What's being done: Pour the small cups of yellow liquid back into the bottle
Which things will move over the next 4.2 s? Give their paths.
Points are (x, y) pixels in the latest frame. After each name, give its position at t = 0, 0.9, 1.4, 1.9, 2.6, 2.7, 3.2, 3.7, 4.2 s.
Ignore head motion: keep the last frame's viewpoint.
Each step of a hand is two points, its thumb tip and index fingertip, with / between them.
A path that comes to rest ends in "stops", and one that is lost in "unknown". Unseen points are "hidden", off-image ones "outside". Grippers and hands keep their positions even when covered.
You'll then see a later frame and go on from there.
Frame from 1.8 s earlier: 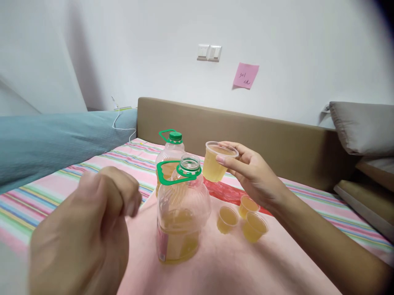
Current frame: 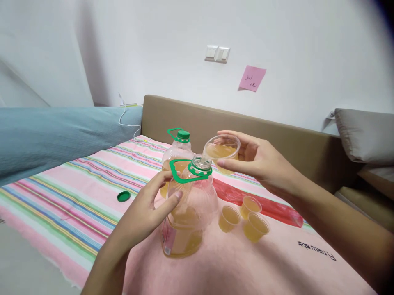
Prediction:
small clear plastic cup: (222, 153) (223, 149) (223, 148) (222, 147) (223, 147) (223, 147) (221, 144) (210, 145) (204, 152)
right hand: (218, 161)/(215, 136) (217, 164)/(212, 133) (219, 166)/(211, 131) (220, 165)/(207, 131) (216, 164)/(204, 130) (216, 164)/(203, 130) (216, 163)/(197, 130) (211, 159)/(189, 149) (207, 155)/(177, 156)

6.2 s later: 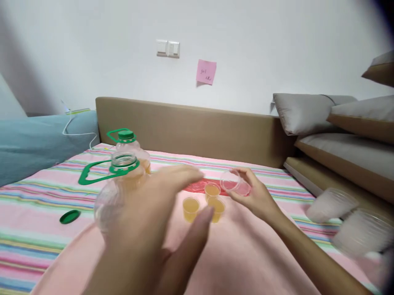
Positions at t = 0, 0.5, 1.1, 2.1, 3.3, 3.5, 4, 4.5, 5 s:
small clear plastic cup: (236, 184) (228, 192) (225, 186) (232, 185) (225, 187) (225, 187) (225, 187) (226, 185) (221, 181)
right hand: (227, 188)/(232, 172) (234, 198)/(224, 185) (236, 190)/(235, 175) (235, 191)/(251, 165) (256, 178)/(255, 175) (273, 177)/(253, 180) (260, 188)/(261, 180) (286, 233)/(283, 218) (294, 242)/(286, 229)

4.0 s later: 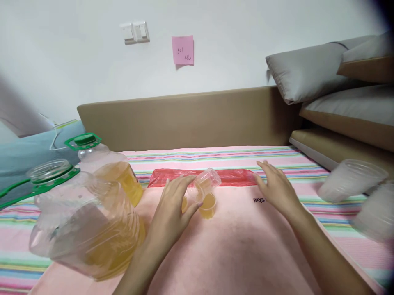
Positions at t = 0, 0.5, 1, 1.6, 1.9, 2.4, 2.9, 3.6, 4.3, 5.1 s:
small clear plastic cup: (207, 182) (206, 180) (200, 177) (202, 178) (206, 181) (203, 185) (204, 185) (205, 183) (209, 184) (210, 183)
left hand: (198, 200)/(196, 179) (197, 198)/(195, 176) (193, 195)/(189, 174) (195, 197)/(191, 176) (199, 199)/(195, 176) (199, 203)/(187, 169) (199, 204)/(196, 177) (200, 203)/(192, 169) (201, 203)/(191, 169) (196, 197)/(199, 174)
right hand: (255, 174)/(257, 164) (290, 221)/(287, 203) (300, 230)/(293, 215) (296, 227)/(290, 214) (275, 202)/(274, 181) (218, 189)/(214, 163) (218, 190)/(213, 167) (222, 192)/(219, 166) (216, 191)/(222, 162) (218, 188)/(225, 162)

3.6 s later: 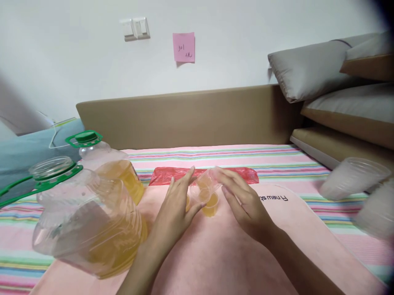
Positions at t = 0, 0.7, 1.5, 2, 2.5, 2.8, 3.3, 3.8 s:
small clear plastic cup: (209, 180) (212, 181) (213, 181) (213, 181) (212, 181) (213, 181) (217, 180) (235, 223)
left hand: (203, 201)/(196, 167) (204, 201)/(195, 166) (199, 195)/(202, 172) (202, 196)/(202, 174) (199, 193)/(203, 174) (198, 192)/(201, 175) (240, 239)/(243, 251) (246, 248)/(238, 229)
right hand: (225, 190)/(223, 163) (219, 188)/(226, 159) (221, 185)/(229, 160) (221, 185)/(228, 160) (220, 186)/(226, 160) (220, 187)/(226, 161) (233, 186)/(235, 174) (258, 249)/(258, 232)

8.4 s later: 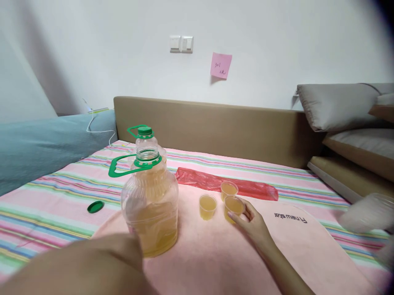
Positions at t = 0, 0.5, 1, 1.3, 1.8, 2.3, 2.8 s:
small clear plastic cup: (233, 210) (236, 212) (239, 193) (233, 177) (205, 157) (177, 155) (169, 156)
right hand: (230, 212)/(234, 198) (234, 211)/(235, 198) (238, 191)/(236, 176) (232, 172)/(228, 161) (203, 149)/(199, 142) (173, 147)/(172, 140) (162, 152)/(164, 142)

